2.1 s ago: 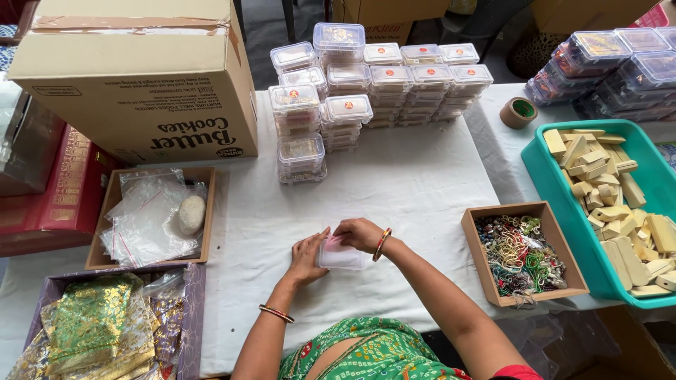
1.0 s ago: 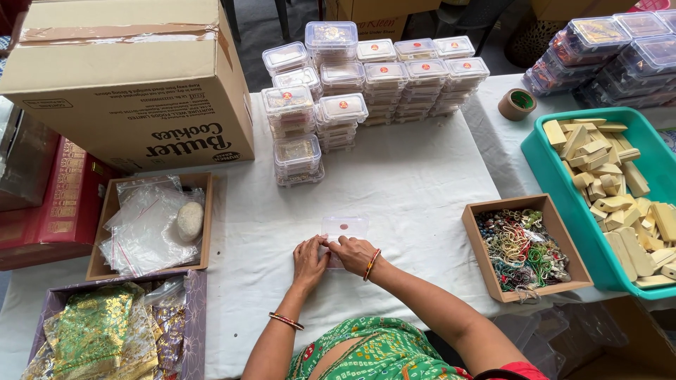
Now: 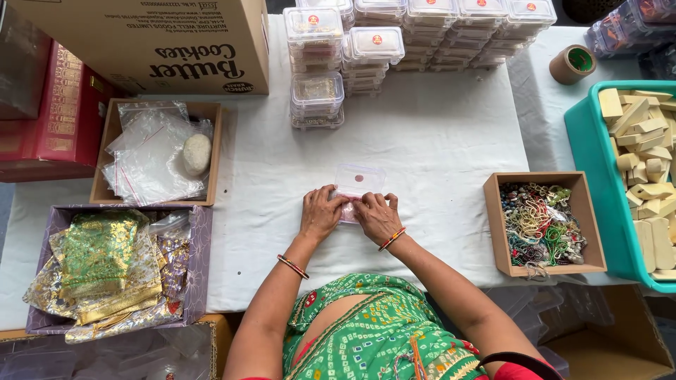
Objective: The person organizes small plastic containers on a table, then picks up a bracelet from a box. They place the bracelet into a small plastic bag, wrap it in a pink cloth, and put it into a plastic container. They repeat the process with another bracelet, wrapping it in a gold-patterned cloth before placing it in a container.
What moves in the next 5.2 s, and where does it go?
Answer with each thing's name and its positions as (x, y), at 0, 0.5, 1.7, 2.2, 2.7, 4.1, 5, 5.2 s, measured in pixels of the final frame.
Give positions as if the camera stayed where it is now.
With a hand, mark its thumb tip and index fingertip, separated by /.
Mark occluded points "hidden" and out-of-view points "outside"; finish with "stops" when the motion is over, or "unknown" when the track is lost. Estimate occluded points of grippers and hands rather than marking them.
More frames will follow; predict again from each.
clear plastic container with red sticker: (356, 194) (355, 197) (353, 209) (350, 208) (376, 111) (367, 23) stops
left hand: (342, 206)/(346, 199) (346, 212)/(334, 179) (345, 236)/(347, 210) (344, 230)/(349, 210) (346, 223)/(339, 195) (344, 221)/(336, 204) (336, 212)/(330, 194) (330, 203)/(323, 187)
right hand: (357, 213)/(355, 202) (355, 214)/(372, 178) (361, 232)/(363, 212) (362, 228)/(362, 210) (382, 140)/(395, 114) (374, 76)/(402, 27) (523, 194)/(529, 196) (538, 198)/(548, 197)

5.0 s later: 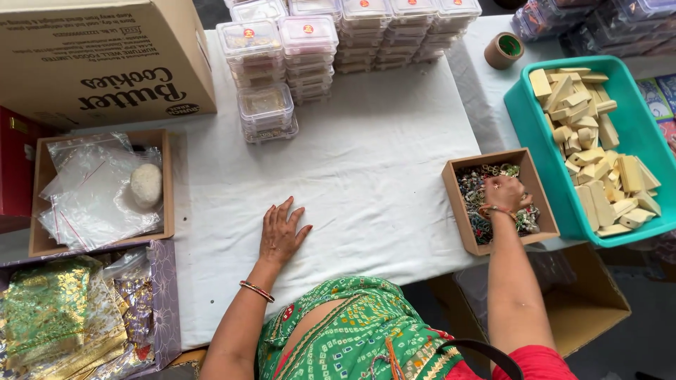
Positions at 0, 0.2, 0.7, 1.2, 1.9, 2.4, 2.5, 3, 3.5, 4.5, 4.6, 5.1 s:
silver beaded bracelet: hidden hidden hidden hidden (546, 142) (330, 191) (320, 199) (323, 206) (317, 208) (280, 191) (289, 192) (330, 201)
dark cord bracelet with charm: hidden hidden hidden hidden (529, 147) (317, 201) (315, 183) (318, 190) (320, 189) (330, 210) (380, 201) hidden
left hand: (310, 226)/(301, 209) (302, 218)/(293, 203) (266, 201)/(253, 188) (264, 202)/(252, 190) (288, 197)/(278, 183) (311, 198)/(307, 186) (307, 202)/(302, 191) (319, 221)/(316, 212) (313, 203)/(313, 195) (292, 189)/(294, 186) (292, 189)/(298, 186) (324, 195)/(331, 200)
right hand: (485, 183)/(490, 184) (497, 185)/(506, 182) (545, 177)/(550, 163) (522, 226)/(529, 216) (558, 154)/(572, 142) (375, 157)/(375, 145) (363, 170)/(364, 159) (329, 215)/(329, 206) (322, 219)/(314, 204) (359, 203)/(356, 201) (397, 192)/(397, 190) (411, 204)/(420, 177)

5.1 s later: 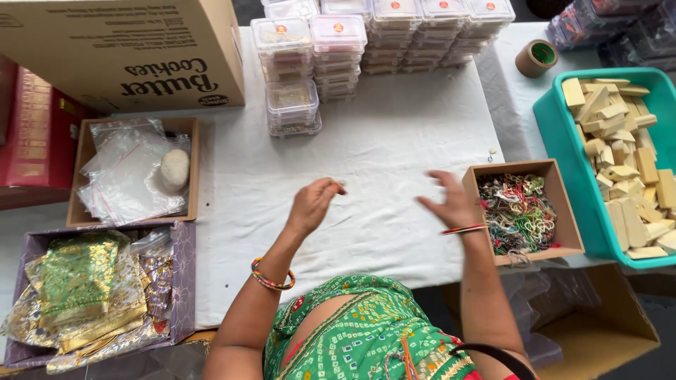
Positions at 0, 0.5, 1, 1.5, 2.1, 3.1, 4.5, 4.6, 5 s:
silver beaded bracelet: (339, 190) (342, 190) (341, 187) (329, 194) (331, 201) (335, 192) (328, 177) (326, 182) (332, 187)
left hand: (334, 183)/(341, 189) (328, 185)/(325, 191) (327, 184)/(332, 185) (326, 175)/(328, 171) (327, 178)/(335, 193) (337, 194)/(341, 193) (329, 181)/(333, 180) (326, 182)/(331, 183) (331, 187)/(335, 189)
right hand: (420, 200)/(432, 173) (349, 183)/(350, 181) (350, 173)/(349, 163) (330, 205)/(328, 198) (344, 184)/(339, 182) (346, 173)/(346, 172) (339, 179)/(341, 164) (336, 183)/(334, 163) (337, 188)/(330, 176)

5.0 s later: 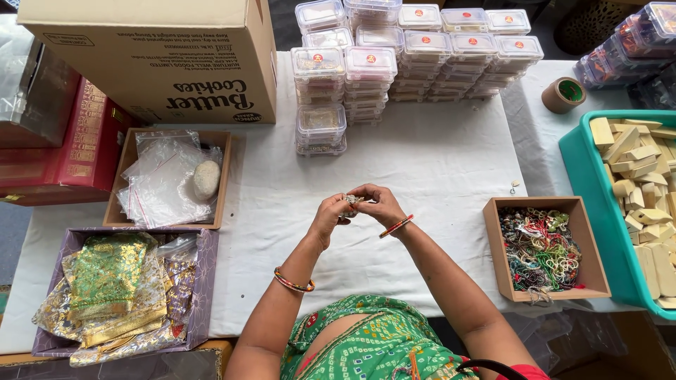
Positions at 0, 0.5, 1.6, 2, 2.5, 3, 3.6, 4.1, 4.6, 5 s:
silver beaded bracelet: (351, 203) (345, 200) (347, 205) (344, 203) (353, 208) (353, 209) (354, 209) (351, 215) (339, 223) (343, 223)
small clear zip bag: hidden hidden hidden hidden hidden (127, 196) (129, 153) (316, 192) (322, 205) (327, 209)
left hand: (350, 203)/(353, 205) (344, 202)/(348, 203) (340, 202)/(343, 196) (306, 195)/(295, 180) (163, 202)/(137, 194) (144, 196)/(136, 188) (143, 171)/(139, 164) (323, 211)/(325, 205) (327, 220)/(323, 210) (334, 219)/(327, 215)
right hand: (355, 204)/(349, 192) (350, 203)/(348, 190) (353, 198)/(343, 188) (353, 202)/(341, 194) (359, 198)/(356, 196) (358, 202)/(354, 198) (359, 203)/(355, 200) (354, 206)/(351, 203) (335, 230)/(328, 213) (342, 231)/(333, 214)

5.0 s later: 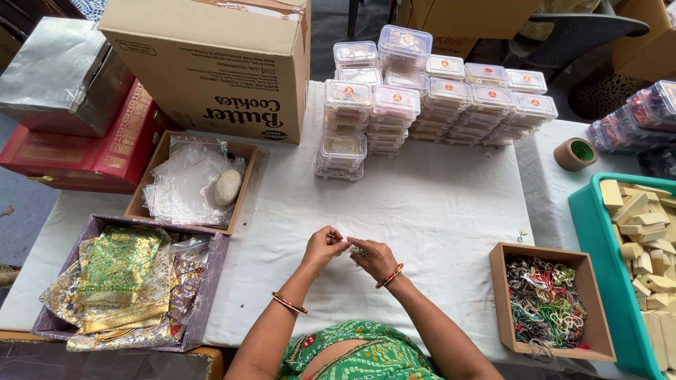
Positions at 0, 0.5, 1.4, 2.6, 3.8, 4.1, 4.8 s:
silver beaded bracelet: (356, 250) (359, 257) (360, 232) (352, 235) (356, 224) (360, 228) (352, 225)
small clear zip bag: (341, 234) (335, 231) (343, 224) (346, 229) (370, 220) (375, 225) (369, 215)
left hand: (347, 245)/(341, 240) (335, 235)/(342, 226) (352, 242)/(358, 218) (343, 226)/(345, 217) (347, 215)/(356, 209) (344, 214)/(361, 217) (359, 231)/(363, 223)
right hand: (353, 257)/(347, 240) (356, 256)/(352, 244) (367, 231)/(369, 222) (371, 223)/(372, 210) (394, 208)/(395, 207) (408, 208)/(403, 210) (391, 205)/(388, 195)

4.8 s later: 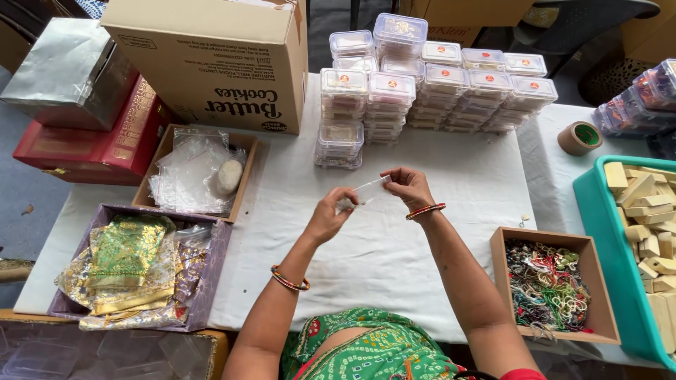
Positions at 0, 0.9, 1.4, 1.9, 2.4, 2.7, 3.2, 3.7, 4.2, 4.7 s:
silver beaded bracelet: (345, 205) (371, 207) (377, 215) (355, 221) (391, 206) (390, 210) (392, 211) stops
small clear zip bag: (362, 194) (374, 204) (375, 214) (355, 221) (391, 206) (390, 210) (392, 211) stops
green gold-patterned cloth pouch: (125, 250) (125, 250) (125, 250) (125, 250) (125, 250) (119, 243) (125, 230) (122, 230) (149, 172) (172, 141)
left hand: (352, 210)/(356, 201) (361, 214)/(368, 201) (379, 220)/(364, 192) (359, 225)/(346, 202) (223, 221)/(211, 209) (129, 281)/(113, 263) (112, 258)/(113, 258) (60, 215)/(54, 212) (110, 154)/(107, 154) (133, 192)/(110, 188)
right hand: (384, 184)/(381, 175) (376, 227)/(368, 214) (387, 217)/(383, 201) (366, 219)/(365, 212) (399, 202)/(401, 199) (399, 207)/(400, 203) stops

